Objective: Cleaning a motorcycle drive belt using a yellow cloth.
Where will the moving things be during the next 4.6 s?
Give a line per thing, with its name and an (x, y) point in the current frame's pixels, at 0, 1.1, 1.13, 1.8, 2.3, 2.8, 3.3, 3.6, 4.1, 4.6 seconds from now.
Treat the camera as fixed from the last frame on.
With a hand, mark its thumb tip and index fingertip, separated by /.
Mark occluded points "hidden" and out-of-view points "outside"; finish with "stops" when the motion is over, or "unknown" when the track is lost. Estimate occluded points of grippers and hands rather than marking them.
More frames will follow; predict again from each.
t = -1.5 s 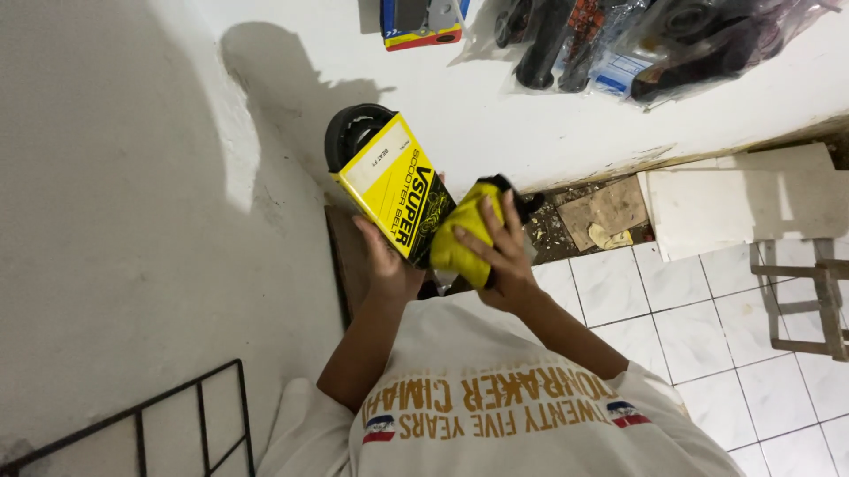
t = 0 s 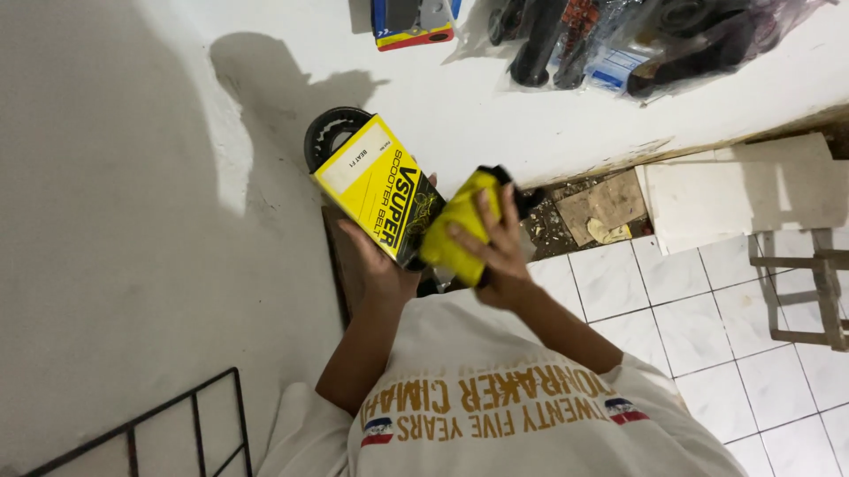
black drive belt in yellow sleeve: (375, 186) (421, 195) (421, 198) (425, 206) (429, 208) (433, 213) (430, 210) (423, 208) (430, 207) (433, 178)
yellow cloth with black trim: (467, 225) (464, 217) (475, 200) (634, 462) (571, 381) (519, 312) (470, 206) (472, 205) (479, 203) (463, 216)
left hand: (333, 221)/(390, 166) (377, 227)/(430, 205) (378, 227)/(429, 205) (382, 221)/(423, 202) (384, 221)/(428, 200) (387, 224)/(434, 205) (395, 224)/(434, 207) (391, 224)/(426, 205) (406, 226)/(440, 215) (414, 229)/(443, 213)
right hand: (444, 263)/(447, 228) (449, 257)/(446, 217) (446, 253)/(449, 212) outside outside/(618, 461) (544, 335)/(537, 292) (454, 230)/(473, 205) (460, 236)/(474, 212) (458, 243)/(469, 204) (453, 214)/(456, 191)

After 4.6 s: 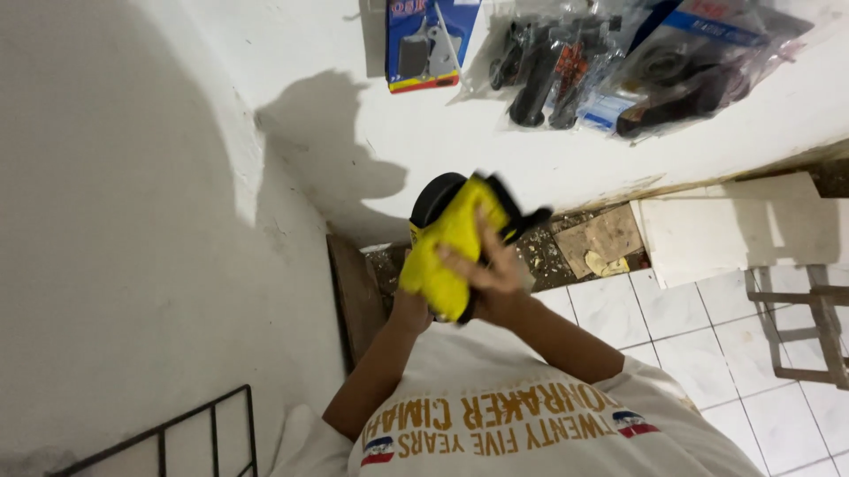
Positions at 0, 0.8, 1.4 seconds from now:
yellow cloth with black trim: (458, 246) (447, 260) (468, 242)
right hand: (449, 245)/(450, 223) (468, 237)/(463, 222) (455, 241)/(467, 223)

